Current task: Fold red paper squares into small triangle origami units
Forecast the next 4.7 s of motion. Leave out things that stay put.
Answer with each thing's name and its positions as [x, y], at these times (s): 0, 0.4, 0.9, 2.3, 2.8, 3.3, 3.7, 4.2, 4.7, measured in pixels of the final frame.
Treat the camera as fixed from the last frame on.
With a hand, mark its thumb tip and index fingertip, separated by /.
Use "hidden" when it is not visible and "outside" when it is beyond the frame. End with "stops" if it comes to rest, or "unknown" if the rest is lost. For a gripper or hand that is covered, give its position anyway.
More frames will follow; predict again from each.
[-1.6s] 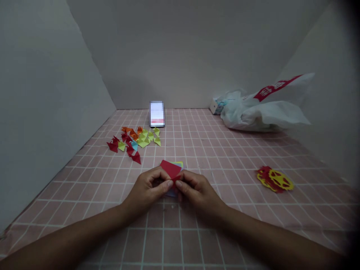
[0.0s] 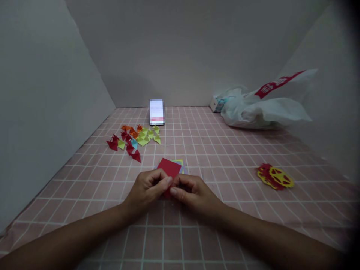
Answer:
small folded red paper: [169, 190] [173, 183] [174, 185] [173, 178] [173, 182] [173, 178] [175, 178] [175, 182] [173, 177]
left hand: [172, 179]/[167, 190] [174, 183]/[169, 190] [177, 190]/[170, 195] [172, 177]/[167, 184] [170, 178]/[166, 188] [171, 180]/[166, 187] [171, 179]/[170, 182] [172, 180]/[169, 186] [172, 178]/[168, 179]
right hand: [171, 189]/[176, 198] [174, 181]/[179, 192] [174, 182]/[179, 193] [177, 174]/[182, 189] [173, 183]/[179, 192] [177, 174]/[179, 183] [175, 182]/[174, 186] [178, 174]/[179, 188] [175, 179]/[177, 183]

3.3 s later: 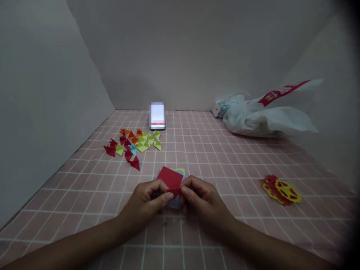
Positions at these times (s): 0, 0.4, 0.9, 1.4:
left hand: [173, 194]/[167, 202] [173, 193]/[171, 197] [175, 194]/[171, 201] [175, 193]/[170, 192]
right hand: [180, 188]/[182, 197] [177, 197]/[176, 201] [180, 188]/[181, 204] [177, 193]/[179, 198]

